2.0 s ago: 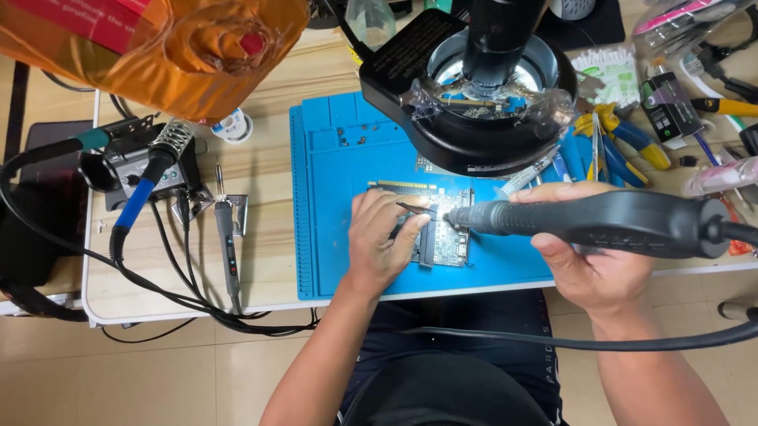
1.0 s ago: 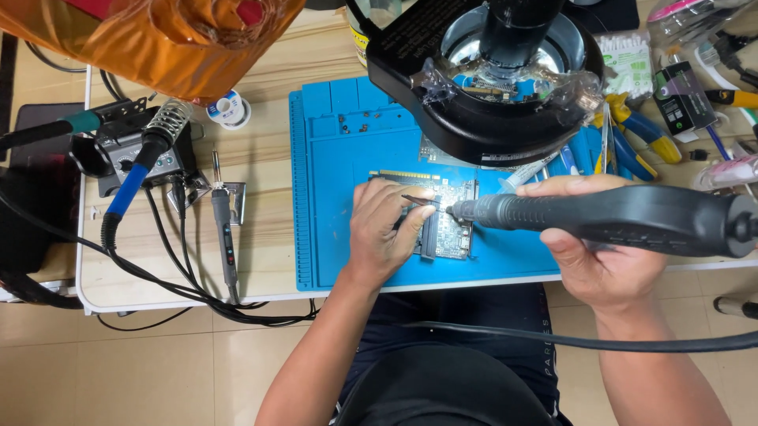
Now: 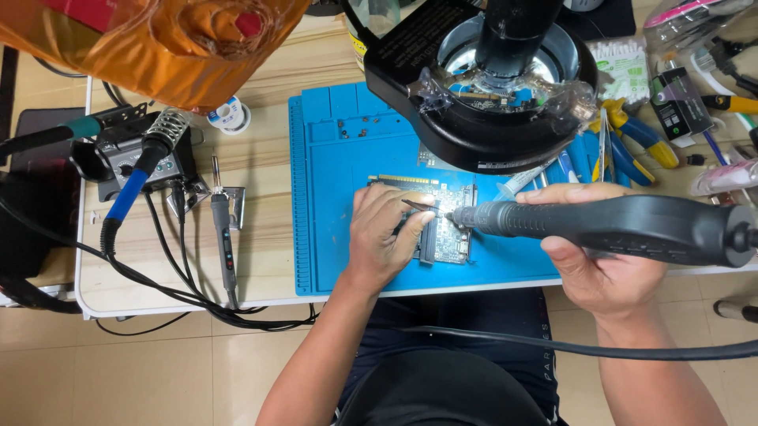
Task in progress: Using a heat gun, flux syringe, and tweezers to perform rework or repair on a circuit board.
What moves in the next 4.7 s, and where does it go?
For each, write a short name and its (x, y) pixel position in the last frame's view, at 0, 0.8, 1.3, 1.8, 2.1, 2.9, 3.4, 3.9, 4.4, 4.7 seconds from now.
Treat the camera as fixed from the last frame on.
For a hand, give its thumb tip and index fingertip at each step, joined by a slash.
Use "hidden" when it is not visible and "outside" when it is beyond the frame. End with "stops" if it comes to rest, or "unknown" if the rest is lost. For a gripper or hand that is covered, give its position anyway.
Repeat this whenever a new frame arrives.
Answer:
black heat gun: (604, 224) (598, 244) (597, 247) (601, 244) (596, 250) (602, 235) (602, 233) (592, 234) (588, 229) (589, 229)
right hand: (550, 242)/(571, 197) (554, 259)/(575, 216) (553, 261)/(578, 219) (557, 262)/(580, 217) (557, 263)/(580, 220) (558, 252)/(577, 207) (551, 248)/(572, 204) (552, 248)/(540, 208) stops

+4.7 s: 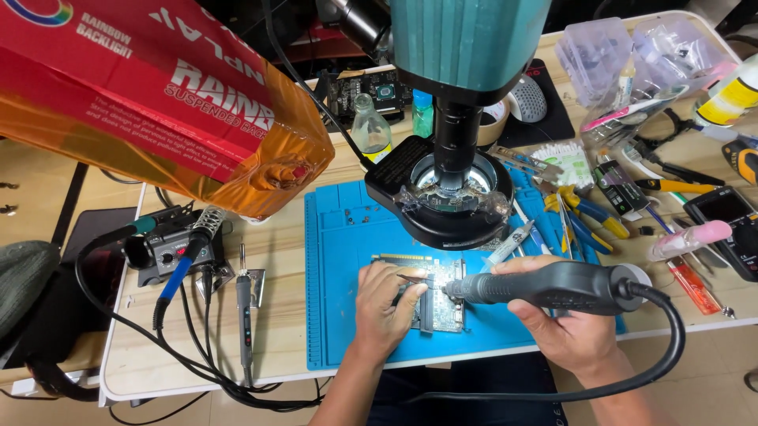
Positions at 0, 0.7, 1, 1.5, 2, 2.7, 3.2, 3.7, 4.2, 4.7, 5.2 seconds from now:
right hand: (515, 303)/(503, 273) (516, 303)/(505, 273) (517, 302)/(504, 272) (515, 301)/(503, 271) (516, 301)/(504, 275) (515, 300)/(504, 274) (516, 299)/(505, 272) (513, 297)/(502, 272) (517, 291)/(514, 260) (515, 295)/(509, 266) (521, 300)/(532, 263)

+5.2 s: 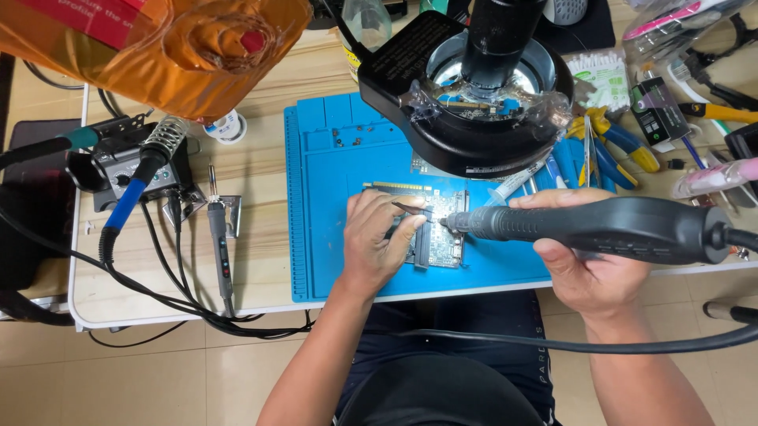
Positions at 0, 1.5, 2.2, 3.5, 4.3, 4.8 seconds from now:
black heat gun: (585, 226) (589, 228) (589, 227) (573, 226) (576, 218) (580, 211)
right hand: (540, 243)/(558, 201) (545, 248)/(562, 206) (541, 245)/(554, 204) (537, 243)/(525, 213) (535, 236)/(525, 206) (534, 226)/(527, 196)

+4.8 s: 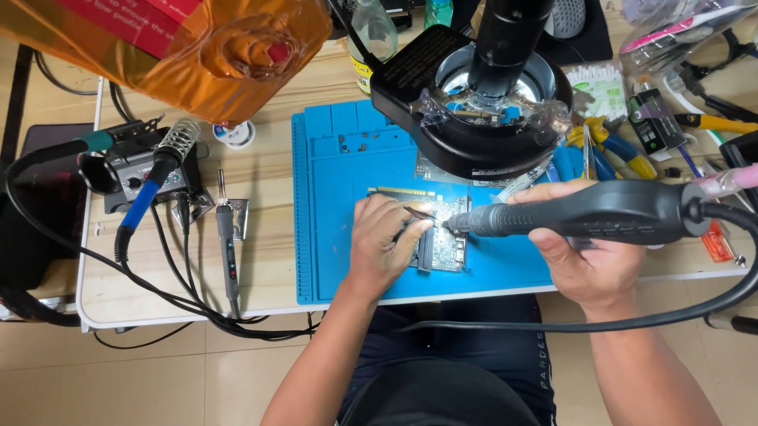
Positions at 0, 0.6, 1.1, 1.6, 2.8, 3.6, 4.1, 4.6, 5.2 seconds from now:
black heat gun: (578, 215) (579, 217) (572, 224) (568, 226) (565, 223) (562, 224) (568, 226) stops
right hand: (534, 229)/(528, 201) (534, 232)/(529, 203) (537, 239)/(525, 208) (534, 243)/(522, 214) (530, 236)/(519, 213) (530, 240)/(519, 214) (533, 241)/(521, 216) (536, 244)/(524, 215) (540, 246)/(526, 216)

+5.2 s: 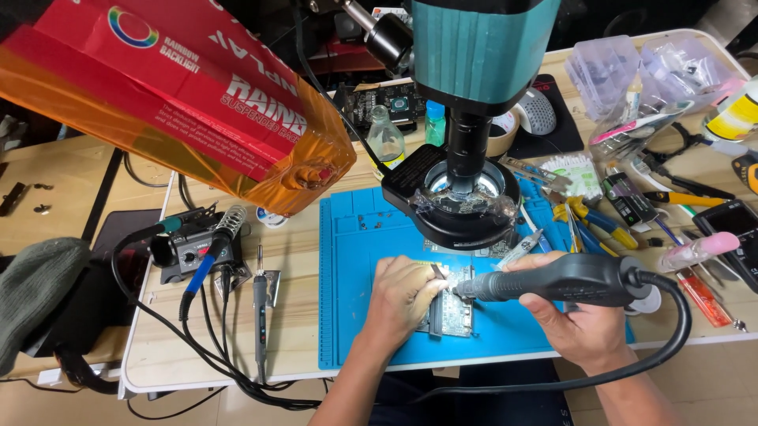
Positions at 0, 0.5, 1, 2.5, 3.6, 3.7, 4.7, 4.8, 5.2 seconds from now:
right hand: (524, 296)/(514, 273) (527, 298)/(517, 273) (523, 295)/(530, 264) stops

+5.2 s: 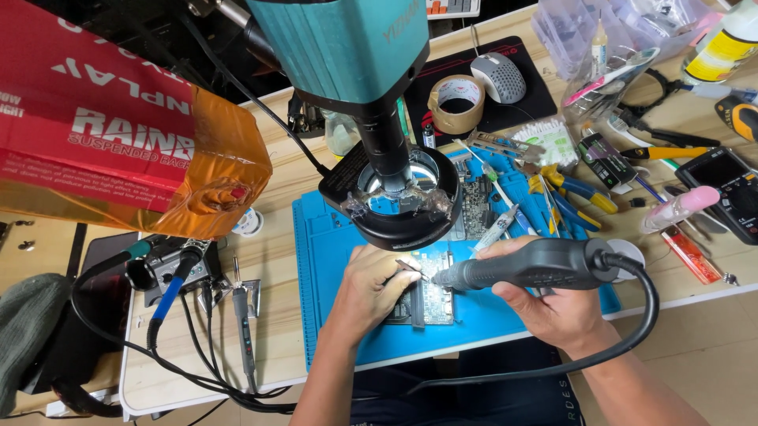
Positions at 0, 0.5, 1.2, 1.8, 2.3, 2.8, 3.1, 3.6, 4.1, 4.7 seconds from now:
black heat gun: (525, 265) (530, 267) (564, 291) (562, 297) (563, 302) (563, 301) (562, 302) (556, 294) (538, 278) (529, 280)
dark metal tweezers: (407, 266) (406, 267) (360, 243) (349, 231) (349, 229) (349, 229) (349, 229) (382, 245) (401, 266) (401, 270)
left hand: (417, 272)/(414, 274) (415, 272)/(414, 273) (385, 237)/(371, 251) (370, 223)/(354, 241) (367, 219)/(355, 237) (368, 219)/(355, 237) (368, 220)/(351, 237) (392, 250)/(386, 258) (410, 269)/(409, 267) (410, 273)/(408, 275)
right hand: (491, 283)/(494, 249) (499, 282)/(500, 249) (533, 302)/(547, 264) (535, 309)/(557, 271) (546, 317)/(574, 274) (543, 315)/(571, 275) (540, 317)/(567, 277) (530, 307)/(548, 267) (503, 292)/(507, 257) (499, 296)/(490, 267)

